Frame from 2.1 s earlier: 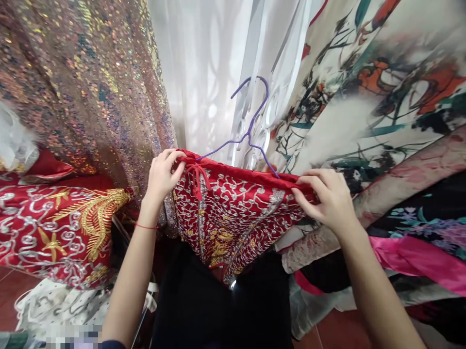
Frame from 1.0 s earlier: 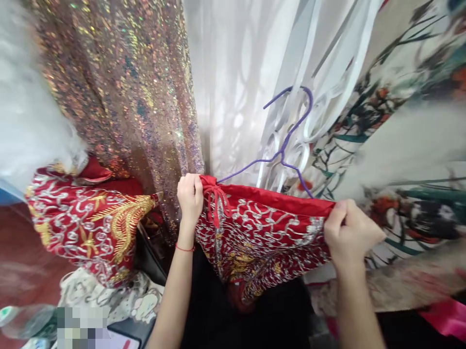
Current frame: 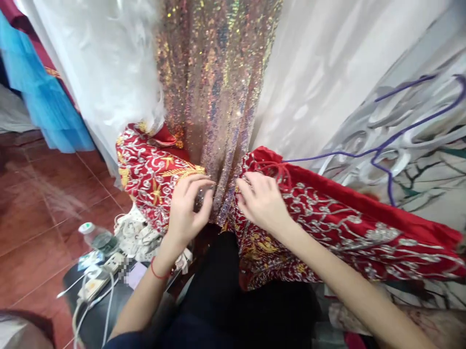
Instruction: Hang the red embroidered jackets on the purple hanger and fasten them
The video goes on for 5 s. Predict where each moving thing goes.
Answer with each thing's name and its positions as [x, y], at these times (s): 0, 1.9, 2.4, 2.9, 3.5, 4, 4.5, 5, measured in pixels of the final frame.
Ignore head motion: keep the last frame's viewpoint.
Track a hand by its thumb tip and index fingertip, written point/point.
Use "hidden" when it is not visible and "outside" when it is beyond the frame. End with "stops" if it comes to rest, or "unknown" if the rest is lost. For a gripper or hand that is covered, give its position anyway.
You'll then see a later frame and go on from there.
red and gold embroidered jacket: [153, 176] [230, 176] [221, 178] [214, 196] [205, 145] [229, 183] [223, 188] [227, 212]
left hand: [208, 192]/[211, 184] [215, 196]/[202, 158] [202, 181]/[211, 172] [208, 154]/[207, 148] [211, 180]/[201, 152] [212, 180]/[214, 175] [220, 161]/[223, 157] [281, 163]/[277, 169]
right hand: [244, 196]/[235, 181] [230, 124]/[223, 136] unknown

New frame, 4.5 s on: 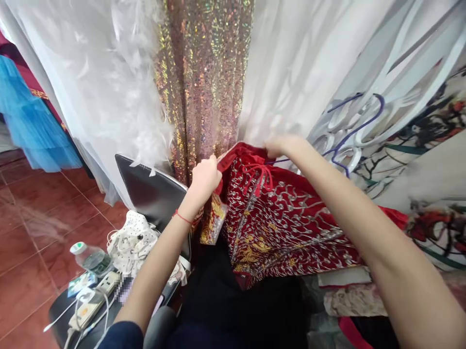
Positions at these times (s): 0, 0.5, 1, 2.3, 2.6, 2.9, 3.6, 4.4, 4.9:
red and gold embroidered jacket: [217, 194] [227, 217] [307, 169] [296, 161] [290, 149] [291, 160] [285, 159] [259, 180] [298, 208]
left hand: [211, 169]/[214, 166] [264, 167]/[262, 173] [318, 157]/[297, 173] [263, 159]/[262, 160] [252, 117]/[260, 115] [246, 153]/[252, 150] [223, 177]/[226, 174] [346, 191]/[350, 175] [367, 196]/[346, 177]
right hand: [256, 148]/[257, 153] [276, 166]/[275, 166] [350, 184]/[338, 187] [356, 166]/[340, 170] [360, 164]/[362, 178] [364, 166]/[358, 176] [363, 176]/[355, 185] [386, 200]/[373, 199] [382, 218]/[354, 213]

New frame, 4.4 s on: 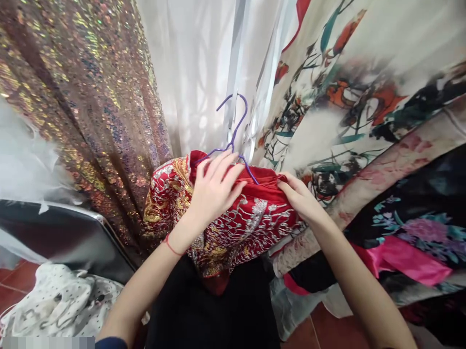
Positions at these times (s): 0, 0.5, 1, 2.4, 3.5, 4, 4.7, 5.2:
red and gold embroidered jacket: [178, 189] [219, 206] [243, 203] [221, 195] [233, 211] [232, 205] [226, 203] [221, 196]
left hand: [242, 183]/[242, 168] [259, 182]/[245, 170] [259, 179]/[243, 171] [247, 217]/[248, 218] [219, 214]/[217, 215] [221, 217]/[221, 214] [200, 221]/[193, 226] [235, 232]/[233, 234]
right hand: [274, 181]/[270, 181] [270, 197]/[259, 197] [306, 195]/[298, 202] [288, 218]/[279, 216] [290, 233]/[297, 225] [299, 241]/[304, 251] [233, 225]/[245, 210] [233, 203]/[244, 184]

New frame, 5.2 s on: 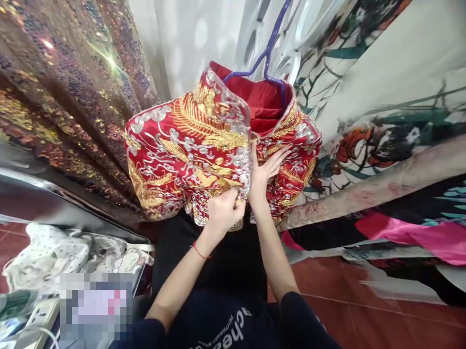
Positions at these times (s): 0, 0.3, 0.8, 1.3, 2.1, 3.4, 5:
red and gold embroidered jacket: [222, 155] [226, 159] [224, 159] [227, 160] [231, 158] [231, 156] [228, 155]
left hand: [237, 198]/[235, 199] [224, 188]/[223, 183] [212, 209]/[211, 217] [194, 208]/[193, 206] [209, 218]/[209, 214] [214, 219]/[211, 216] [210, 219]/[208, 220]
right hand: [237, 164]/[255, 139] [235, 163]/[255, 142] [223, 216]/[221, 216] [218, 213]/[216, 211] [210, 222]/[214, 224] [217, 217]/[214, 215] [210, 222]/[210, 226]

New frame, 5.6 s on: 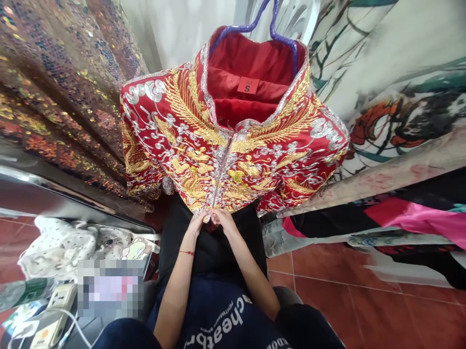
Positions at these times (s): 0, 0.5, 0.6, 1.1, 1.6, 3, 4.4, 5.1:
red and gold embroidered jacket: [232, 143] [230, 143] [230, 143] [228, 148] [225, 148] [226, 155] [228, 145] [226, 149]
left hand: [210, 211]/[208, 208] [212, 203]/[208, 197] [213, 203]/[209, 199] [219, 193]/[213, 194] [221, 178]/[223, 176] [176, 91]/[163, 53] [169, 79]/[145, 102] [166, 87]/[142, 112]
right hand: [209, 205]/[209, 214] [219, 179]/[215, 187] [224, 171]/[217, 181] [223, 166]/[216, 178] [222, 155]/[214, 163] [307, 125]/[328, 103] [288, 117]/[303, 122] [287, 117]/[304, 126]

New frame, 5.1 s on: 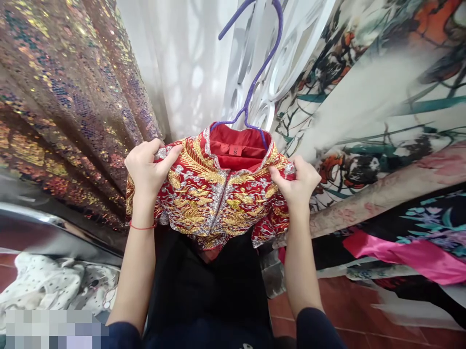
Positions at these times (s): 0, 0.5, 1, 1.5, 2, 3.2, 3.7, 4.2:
red and gold embroidered jacket: [222, 189] [224, 200] [218, 201] [220, 194] [224, 185] [221, 188] [223, 188] [225, 185]
left hand: [177, 145]/[157, 162] [178, 157]/[158, 175] [181, 163]/[162, 181] [179, 173]/[169, 162] [219, 193]/[211, 195] [209, 222]/[207, 229] [199, 226]/[198, 234] [182, 232]/[177, 245]
right hand: [269, 165]/[283, 171] [252, 189]/[270, 171] [228, 186]/[231, 194] [231, 192]/[229, 205] [219, 202]/[216, 201] [210, 226]/[211, 236] [208, 234]/[206, 241] unknown

